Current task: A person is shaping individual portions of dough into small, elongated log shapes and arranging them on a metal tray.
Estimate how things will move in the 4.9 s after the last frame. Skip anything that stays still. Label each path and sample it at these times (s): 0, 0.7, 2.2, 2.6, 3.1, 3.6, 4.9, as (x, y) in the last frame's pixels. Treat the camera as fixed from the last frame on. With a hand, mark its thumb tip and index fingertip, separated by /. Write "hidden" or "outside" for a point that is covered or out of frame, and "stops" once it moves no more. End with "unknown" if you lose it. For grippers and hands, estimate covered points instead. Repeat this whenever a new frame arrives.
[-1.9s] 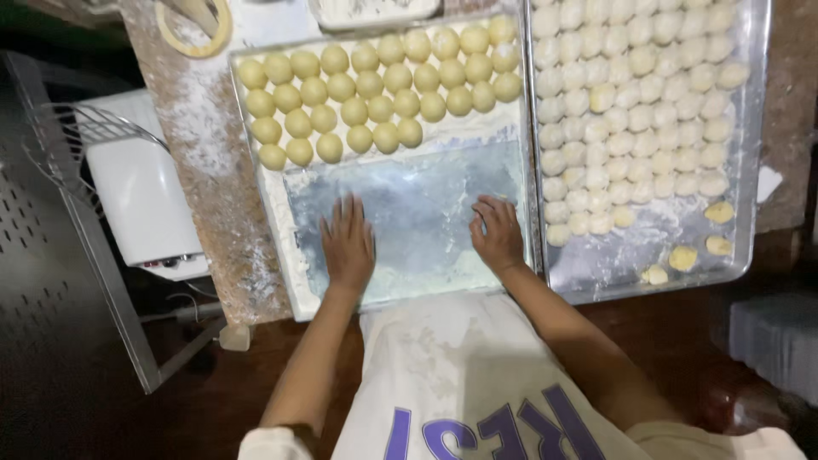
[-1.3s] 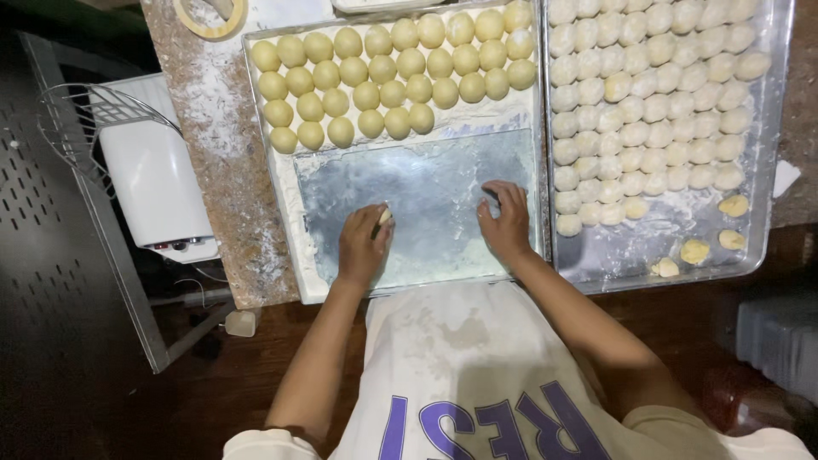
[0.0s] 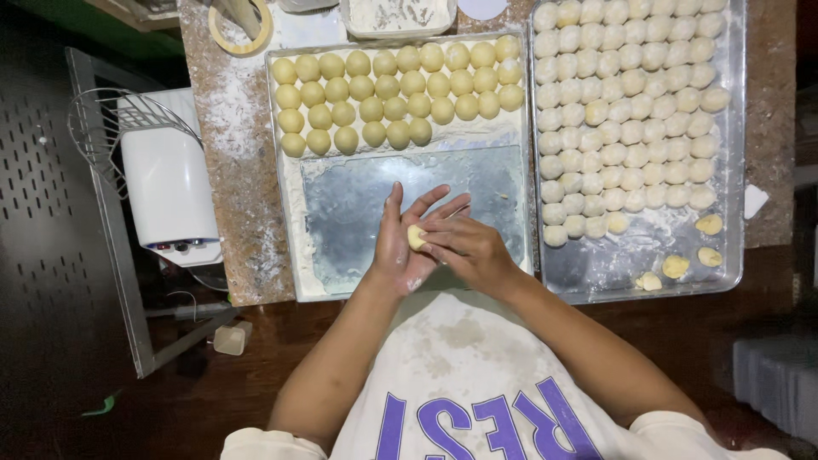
small yellow dough piece: (417, 236) (378, 220) (448, 261) (445, 270) (442, 263) (442, 250) (449, 245)
left hand: (393, 186)/(446, 189) (353, 193)/(381, 169) (468, 278)/(456, 249) (467, 291)/(460, 258) (466, 286)/(455, 244) (463, 277)/(452, 235) (464, 258)/(455, 227)
right hand: (426, 247)/(422, 240) (409, 204)/(408, 183) (464, 253)/(458, 225) (453, 267)/(460, 225) (456, 252)/(452, 241) (460, 250)/(464, 233) (472, 233)/(465, 213)

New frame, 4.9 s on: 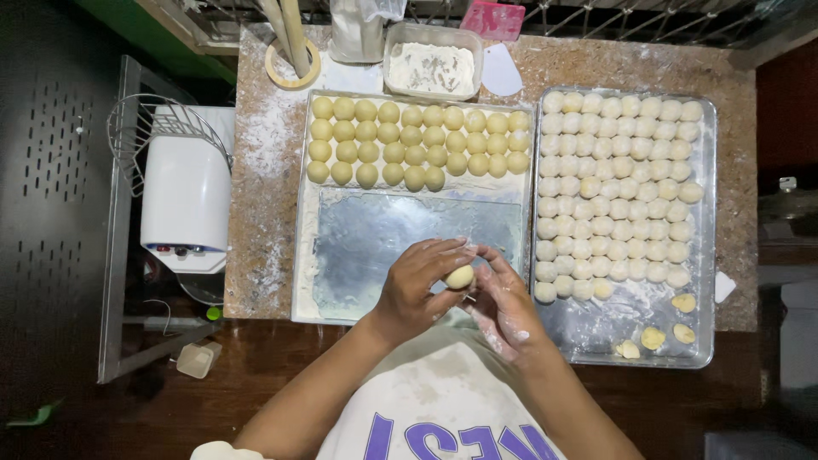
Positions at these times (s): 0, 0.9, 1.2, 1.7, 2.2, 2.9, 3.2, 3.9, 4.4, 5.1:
small yellow dough piece: (459, 276) (451, 287) (450, 282) (452, 276) (449, 281) (445, 267) (450, 255) (513, 275) (548, 314) (553, 315)
left hand: (475, 286)/(471, 258) (475, 293)/(459, 280) (468, 286)/(455, 272) (471, 284)/(456, 268) (481, 284)/(470, 268) (469, 264)/(458, 256) (466, 264)/(459, 244) (472, 283)/(463, 232) (462, 285)/(458, 240) (443, 281)/(435, 242)
right hand: (480, 269)/(473, 251) (452, 293)/(467, 239) (447, 289)/(465, 236) (445, 289)/(465, 233) (447, 287)/(463, 238) (439, 275)/(457, 223) (446, 258)/(460, 217) (514, 278)/(516, 266) (543, 320)/(552, 306) (547, 324)/(551, 307)

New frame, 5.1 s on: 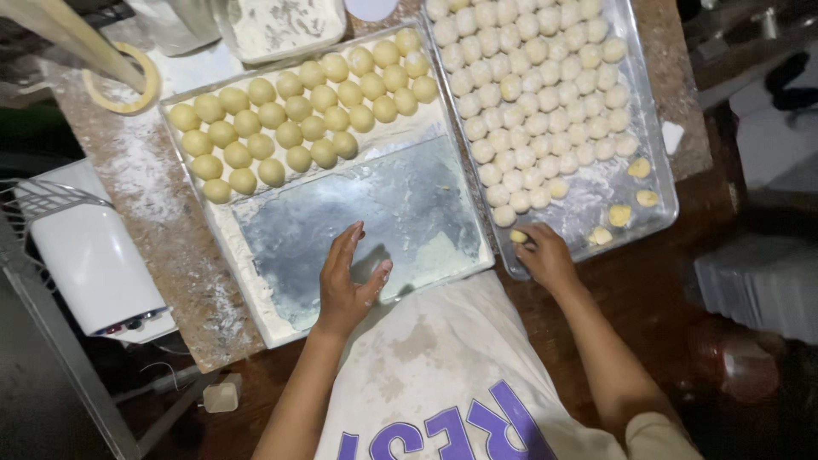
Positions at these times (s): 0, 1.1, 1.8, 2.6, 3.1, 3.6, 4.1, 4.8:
pale yellow dough piece: (599, 236) (599, 236) (520, 230) (418, 221) (379, 257) (363, 259) (346, 273) (321, 272)
left hand: (389, 263)/(363, 228) (369, 228)/(340, 197) (387, 248)/(362, 216) (422, 245)/(411, 216) (348, 246)/(353, 202) (326, 235)/(366, 209) (299, 248)/(333, 218) (252, 233)/(313, 216)
right hand: (515, 247)/(513, 229) (522, 241)/(534, 227) (563, 242)/(571, 227) (424, 231)/(426, 207) (378, 273)/(370, 263) (366, 275)/(357, 271) (337, 293)/(336, 259) (299, 321)/(284, 303)

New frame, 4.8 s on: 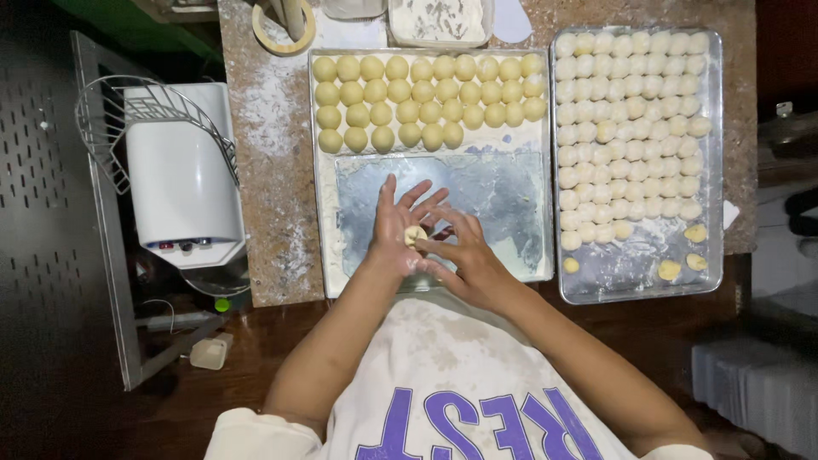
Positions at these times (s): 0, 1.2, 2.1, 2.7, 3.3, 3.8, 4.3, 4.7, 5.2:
left hand: (389, 178)/(431, 182) (390, 171)/(432, 169) (387, 171)/(433, 179) (381, 177)/(416, 181) (379, 179)/(421, 185) (383, 182)/(433, 193) (386, 185)/(438, 191) (393, 193)/(435, 193) (397, 194)/(438, 195)
right hand: (421, 262)/(412, 243) (418, 237)/(429, 209) (415, 240)/(424, 214) (416, 245)/(406, 232) (405, 260)/(401, 243) (411, 250)/(399, 237) (420, 245)/(416, 232) (416, 241)/(410, 230) (418, 250)/(420, 230)

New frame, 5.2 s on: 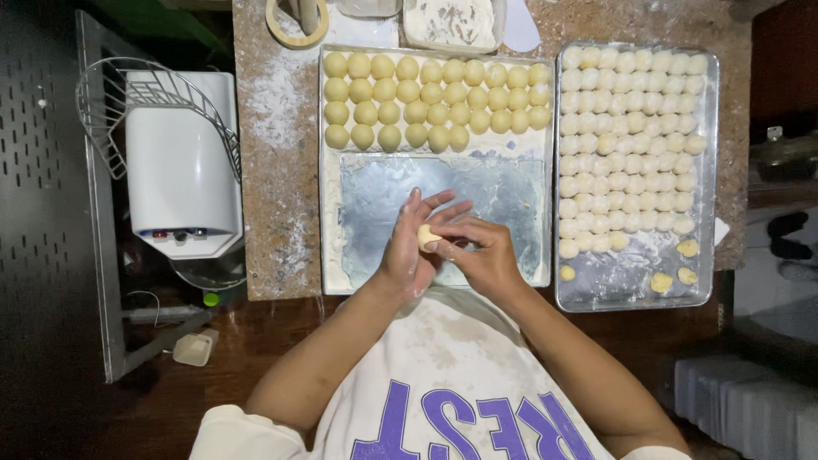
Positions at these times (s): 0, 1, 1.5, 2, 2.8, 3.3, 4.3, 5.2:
pale yellow dough piece: (428, 238) (446, 246) (461, 227) (557, 217) (475, 224) (457, 208) hidden hidden
left hand: (412, 190)/(451, 194) (464, 262)/(462, 228) (458, 243)/(455, 215) (470, 253)/(468, 212) (471, 186)/(485, 173) (463, 214)/(461, 199) (426, 193)/(423, 185) (418, 208)/(419, 199)
right hand: (429, 246)/(433, 227) (463, 246)/(454, 237) (467, 236)/(483, 213) (567, 223)/(568, 218) (473, 244)/(482, 224) (480, 220)/(484, 203) (518, 202)/(526, 192) (518, 201)/(526, 191)

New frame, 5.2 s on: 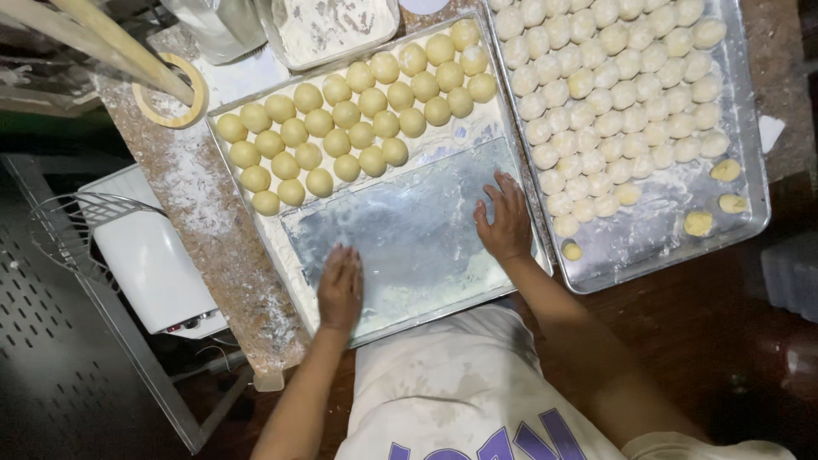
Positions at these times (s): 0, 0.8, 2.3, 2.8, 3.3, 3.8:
pale yellow dough piece: hidden (369, 246) (394, 320) (375, 328) (372, 319) (362, 322)
left hand: (375, 246)/(374, 236) (344, 236)/(340, 209) (356, 273)/(406, 245) (332, 288)/(384, 261) (327, 270)/(382, 242) (317, 273)/(375, 246)
right hand: (481, 201)/(485, 187) (483, 200)/(487, 186) (396, 323)/(404, 312) (382, 336)/(388, 307) (374, 329)/(375, 310) (367, 340)/(358, 332)

